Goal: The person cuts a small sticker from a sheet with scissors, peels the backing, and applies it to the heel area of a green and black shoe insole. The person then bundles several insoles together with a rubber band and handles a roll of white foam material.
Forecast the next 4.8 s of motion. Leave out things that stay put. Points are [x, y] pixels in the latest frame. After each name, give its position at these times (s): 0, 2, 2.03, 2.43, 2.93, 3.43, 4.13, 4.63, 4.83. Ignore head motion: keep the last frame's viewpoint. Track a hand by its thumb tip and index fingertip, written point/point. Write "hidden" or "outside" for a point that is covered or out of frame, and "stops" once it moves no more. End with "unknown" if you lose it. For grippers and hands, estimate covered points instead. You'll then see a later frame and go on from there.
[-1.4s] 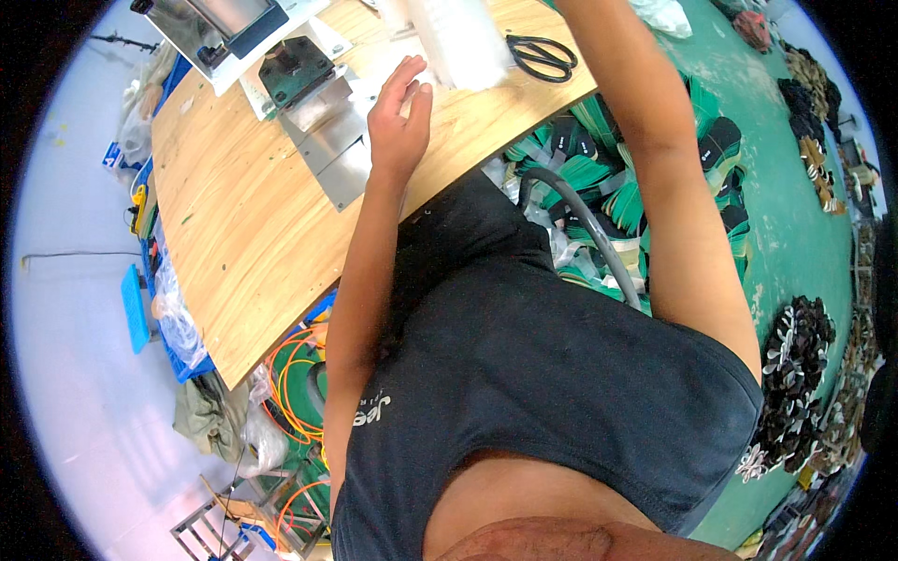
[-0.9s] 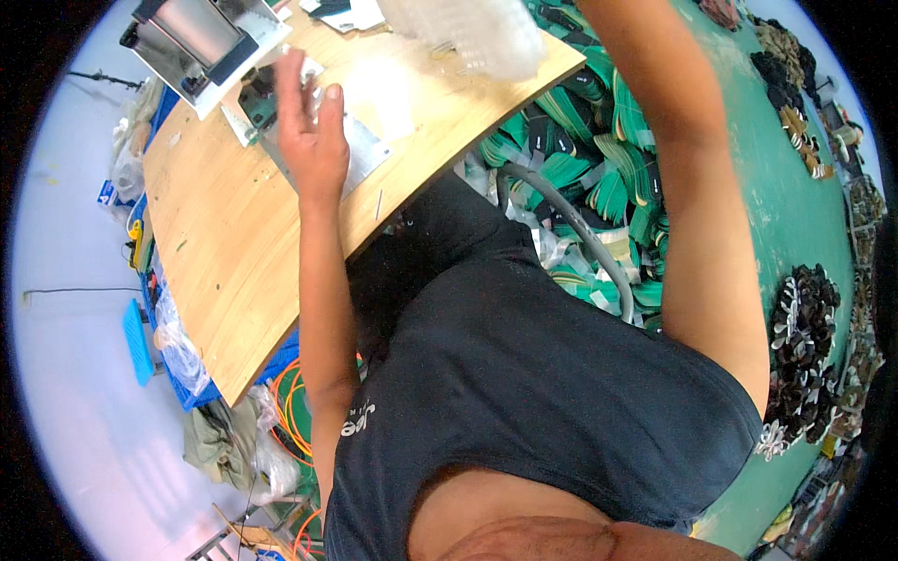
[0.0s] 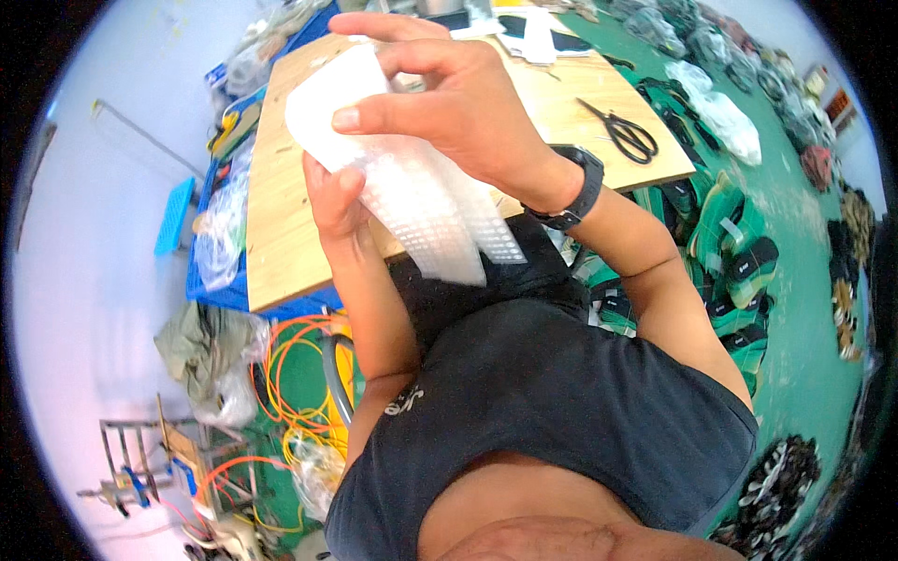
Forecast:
bundle of translucent white strips: [386, 168] [378, 177] [382, 177] [438, 166] [443, 197] [478, 211] [512, 177] [503, 192] [507, 190]
left hand: [358, 168]/[343, 84] [379, 167]/[383, 131] [380, 167]/[385, 130] [459, 208]/[446, 154] [458, 222]/[458, 177] [469, 224]/[481, 188] [520, 192]/[537, 188] [511, 213]/[527, 199] [513, 216]/[535, 198]
right hand: [350, 133]/[372, 92] [402, 127]/[372, 100] [411, 122]/[376, 81] [427, 209]/[367, 111] [423, 223]/[386, 151] [456, 222]/[437, 166] [539, 32]/[538, 28] [561, 66]/[558, 65] [561, 63]/[560, 65]

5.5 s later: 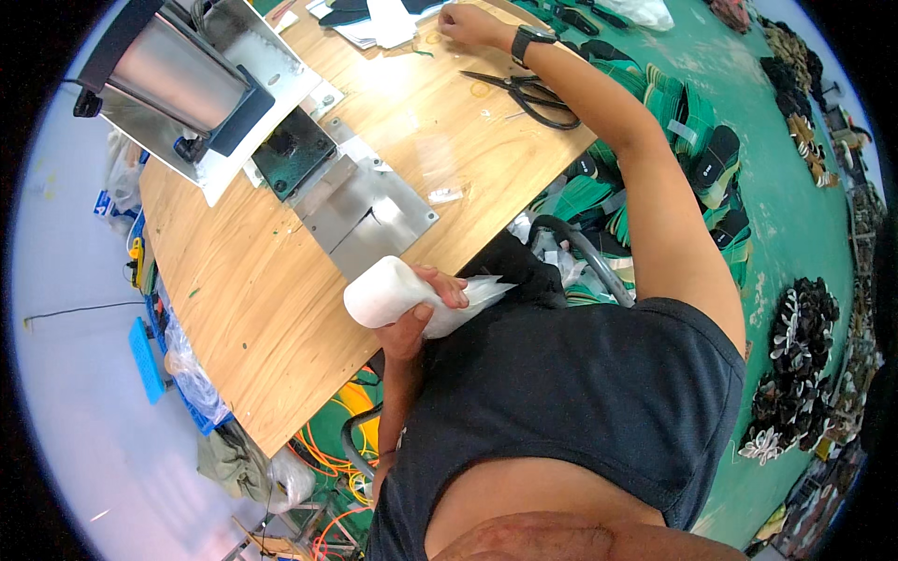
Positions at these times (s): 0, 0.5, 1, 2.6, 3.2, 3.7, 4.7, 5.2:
bundle of translucent white strips: [407, 297] [388, 306] [411, 312] [418, 312] [400, 333] [413, 331] [402, 285] [422, 285]
yellow rubber band: hidden hidden hidden [432, 279] [435, 305] [448, 275] [400, 304] [412, 303]
left hand: [424, 311]/[431, 266] [405, 311]/[400, 270] [433, 311]/[424, 278] [444, 309]/[424, 282] [419, 337]/[413, 306] [441, 334]/[434, 306] [406, 278]/[393, 245] [431, 278]/[408, 242]
right hand: [448, 27]/[449, 26] [441, 30]/[441, 33] [411, 163]/[412, 153] [458, 289]/[455, 272] [446, 300]/[459, 312] [456, 256]/[428, 289] [460, 301]/[437, 281] [427, 293]/[402, 253]

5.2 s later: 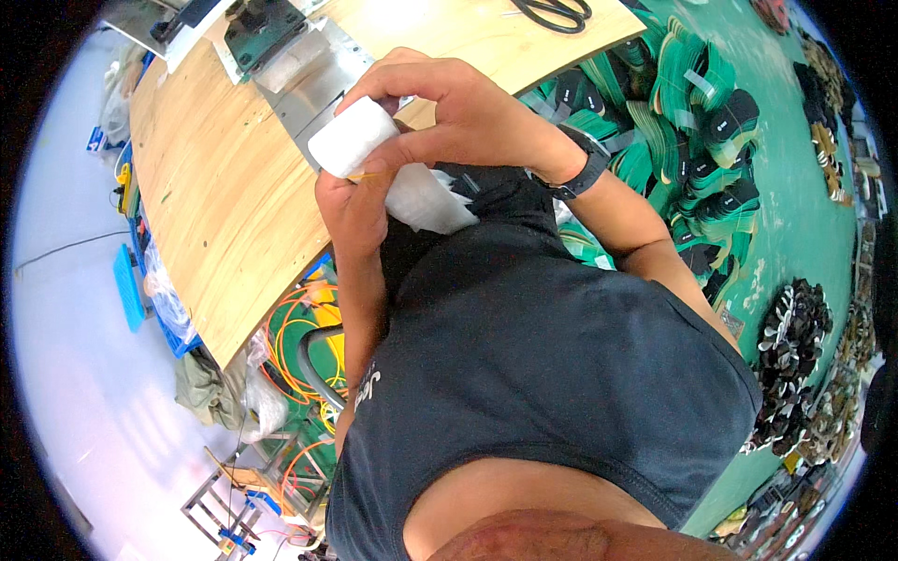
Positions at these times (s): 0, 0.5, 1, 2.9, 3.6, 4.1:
bundle of translucent white strips: [376, 154] [415, 122] [417, 116] hidden outside outside
yellow rubber band: [363, 175] [393, 130] [380, 119] hidden hidden hidden
left hand: [389, 149]/[371, 118] [367, 152]/[389, 105] [328, 139]/[357, 100] [296, 230]/[330, 236] [312, 223]/[335, 232] [319, 218]/[338, 226]
right hand: [379, 159]/[352, 110] [412, 109]/[407, 64] [427, 98]/[421, 45] unknown

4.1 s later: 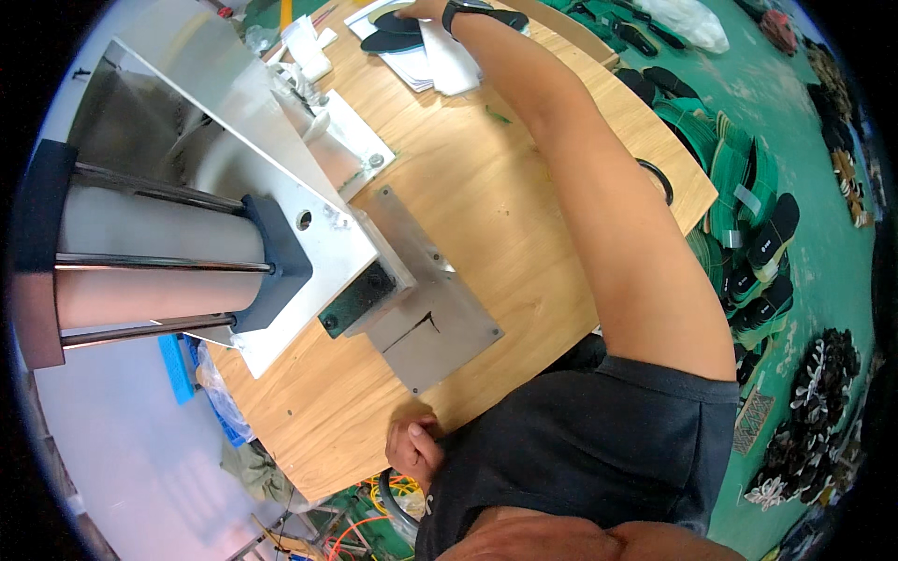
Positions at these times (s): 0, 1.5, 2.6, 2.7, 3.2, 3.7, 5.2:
bundle of translucent white strips: [449, 59] [444, 385] [456, 387] [435, 388] [429, 382] [442, 374] [497, 368]
left hand: [414, 420]/[429, 419] [398, 421]/[415, 378] [425, 407]/[451, 381] [403, 408]/[433, 383] [389, 413]/[411, 371] [441, 445]/[440, 384] [506, 445]/[525, 392]
right hand: [405, 9]/outside [487, 427]/[476, 434] [532, 59]/[542, 47] [519, 71]/[527, 47] [442, 416]/[410, 381] [455, 428]/[436, 412] [564, 392]/[538, 359]

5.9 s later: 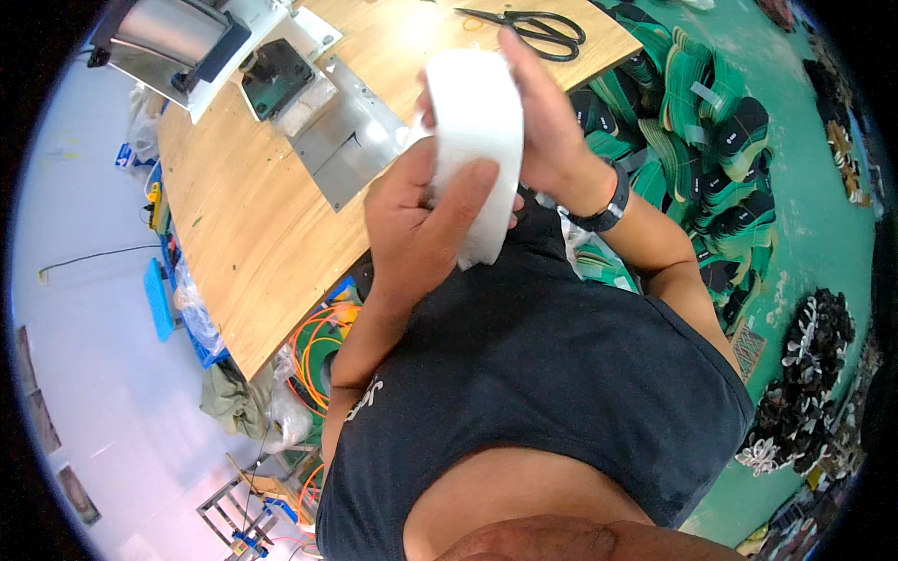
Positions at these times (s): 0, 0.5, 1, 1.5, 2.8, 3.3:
bundle of translucent white strips: [477, 140] [463, 75] [448, 51] [447, 55] [396, 84] [402, 64]
left hand: [481, 162]/[484, 136] [467, 117]/[478, 115] [471, 110]/[475, 97] [490, 136]/[493, 120] [434, 114]/[399, 100] [413, 184]/[410, 165]
right hand: [509, 33]/[417, 73] outside outside unknown

